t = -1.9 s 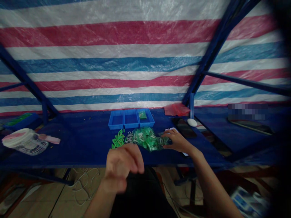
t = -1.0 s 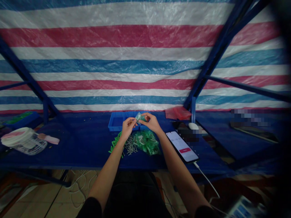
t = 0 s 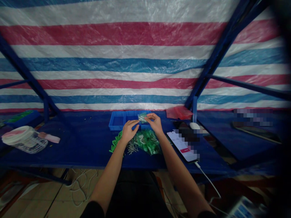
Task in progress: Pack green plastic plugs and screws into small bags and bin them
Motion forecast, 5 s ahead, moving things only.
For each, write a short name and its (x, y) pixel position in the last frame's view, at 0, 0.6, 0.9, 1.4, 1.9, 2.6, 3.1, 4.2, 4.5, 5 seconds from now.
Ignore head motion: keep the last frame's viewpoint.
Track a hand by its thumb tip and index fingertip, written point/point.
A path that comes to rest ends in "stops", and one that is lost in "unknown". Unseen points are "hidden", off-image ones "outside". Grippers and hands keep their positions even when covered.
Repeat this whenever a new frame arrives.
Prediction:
small clear bag of green plugs and screws: hidden hidden hidden (166, 140) (165, 140) (162, 137) (158, 128) (139, 121) stops
left hand: (139, 125)/(141, 121) (135, 123)/(136, 121) (134, 122)/(136, 121) (134, 122)/(135, 121) (133, 122)/(134, 121) (133, 122)/(134, 121) (135, 122)/(136, 122) (135, 122)/(136, 121) (134, 121)/(135, 119) (136, 123)/(137, 120)
right hand: (145, 117)/(147, 116) (145, 114)/(145, 113) (143, 115)/(145, 114) (159, 120)/(159, 117) (164, 143)/(164, 135) (161, 140)/(160, 133) (157, 127)/(158, 122) (142, 122)/(142, 120) (145, 119)/(142, 119) (144, 119)/(144, 118)

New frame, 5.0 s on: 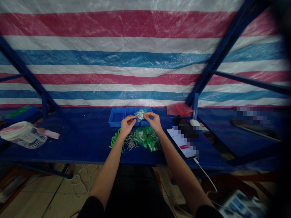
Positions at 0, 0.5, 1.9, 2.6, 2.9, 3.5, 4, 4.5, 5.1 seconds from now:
small clear bag of green plugs and screws: hidden hidden hidden hidden (151, 132) (140, 118) (138, 119) (140, 117) (141, 115)
left hand: (136, 119)/(137, 117) (136, 118)/(136, 117) (135, 118)/(135, 117) (135, 118)/(135, 117) (135, 119)/(135, 118) (138, 119)/(139, 123) (136, 117)/(136, 121) (136, 119)/(137, 117) (137, 119)/(138, 117)
right hand: (144, 115)/(144, 114) (147, 108)/(147, 107) (150, 130)/(151, 127) (150, 131)/(152, 129) (151, 130)/(151, 130) (140, 125)/(140, 125) (142, 115)/(142, 117) (145, 118)/(145, 117) (146, 117)/(146, 116)

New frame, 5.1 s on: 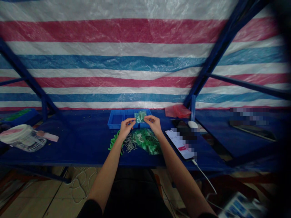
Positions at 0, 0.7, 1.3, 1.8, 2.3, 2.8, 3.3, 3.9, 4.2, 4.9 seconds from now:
small clear bag of green plugs and screws: hidden hidden hidden hidden (143, 136) (141, 123) (137, 121) (138, 119) (138, 119) (143, 114)
right hand: (144, 119)/(144, 118) (146, 108)/(143, 108) (143, 109)/(141, 108) (149, 133)/(148, 130) (141, 139)/(143, 133) (143, 121)/(145, 117) (140, 120)/(140, 117) (141, 121)/(142, 120) (141, 122)/(141, 121) (147, 111)/(147, 111)

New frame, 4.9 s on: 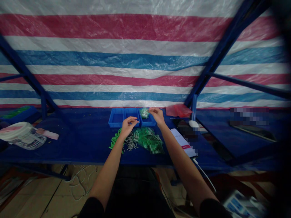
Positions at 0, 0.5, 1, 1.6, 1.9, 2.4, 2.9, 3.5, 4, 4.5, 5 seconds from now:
small clear bag of green plugs and screws: (157, 148) (157, 148) (157, 148) (158, 148) (158, 147) (155, 134) (139, 118) (137, 117) (139, 119) (141, 119) (147, 117)
right hand: (148, 110)/(148, 109) (146, 108)/(144, 108) (154, 108)/(153, 107) (155, 155)/(156, 137) (155, 155)/(154, 139) (154, 137)/(153, 127) (136, 123)/(137, 111) (143, 117)/(143, 117) (145, 117)/(144, 117) (145, 117)/(144, 118) (153, 115)/(152, 114)

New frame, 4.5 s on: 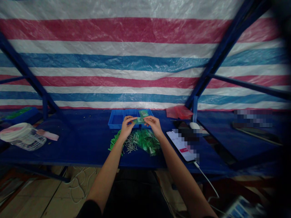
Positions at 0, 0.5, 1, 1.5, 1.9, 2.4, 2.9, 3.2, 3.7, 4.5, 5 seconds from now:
small clear bag of green plugs and screws: (140, 121) (147, 118) (146, 118) (145, 116) (145, 116) (145, 116) (145, 116) (145, 116) (145, 116) hidden hidden
small clear bag of green plugs and screws: hidden hidden hidden hidden hidden (138, 132) (137, 131) (135, 124) (137, 119) (146, 118) (144, 115)
left hand: (136, 121)/(137, 118) (136, 121)/(136, 118) (136, 122)/(136, 119) (136, 122)/(136, 119) (137, 122)/(136, 119) (137, 129)/(137, 129) (136, 128)/(137, 126) (130, 118)/(129, 117) (132, 118)/(130, 115) (133, 119)/(132, 117) (136, 121)/(136, 119)
right hand: (145, 119)/(144, 119) (153, 116)/(152, 115) (152, 119)/(150, 117) (148, 120)/(148, 121) (147, 120)/(148, 122) (147, 119)/(147, 121) (149, 117)/(149, 119) (148, 117)/(147, 118) (141, 122)/(141, 123) (151, 117)/(150, 117) (153, 119)/(152, 118)

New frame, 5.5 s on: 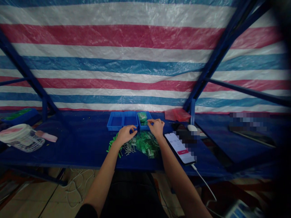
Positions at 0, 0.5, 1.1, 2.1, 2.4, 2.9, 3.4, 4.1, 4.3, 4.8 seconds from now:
small clear bag of green plugs and screws: hidden hidden hidden (142, 135) (142, 135) (138, 133) (133, 122) (138, 124) (138, 126) (146, 119)
left hand: (137, 131)/(137, 128) (136, 139)/(133, 135) (139, 134)/(137, 135) (143, 133)/(141, 134) (142, 133)/(142, 133) (138, 129)/(138, 130) (130, 122)/(129, 123) (133, 124)/(134, 124) (134, 125)/(135, 124) (127, 128)/(128, 126)
right hand: (150, 122)/(148, 120) (150, 121)/(147, 120) (146, 121)/(146, 123) (144, 122)/(144, 122) (143, 120)/(144, 121) (142, 119)/(143, 118) (142, 118)/(141, 118) (144, 122)/(142, 123) (142, 124)/(141, 123) (152, 115)/(151, 114)

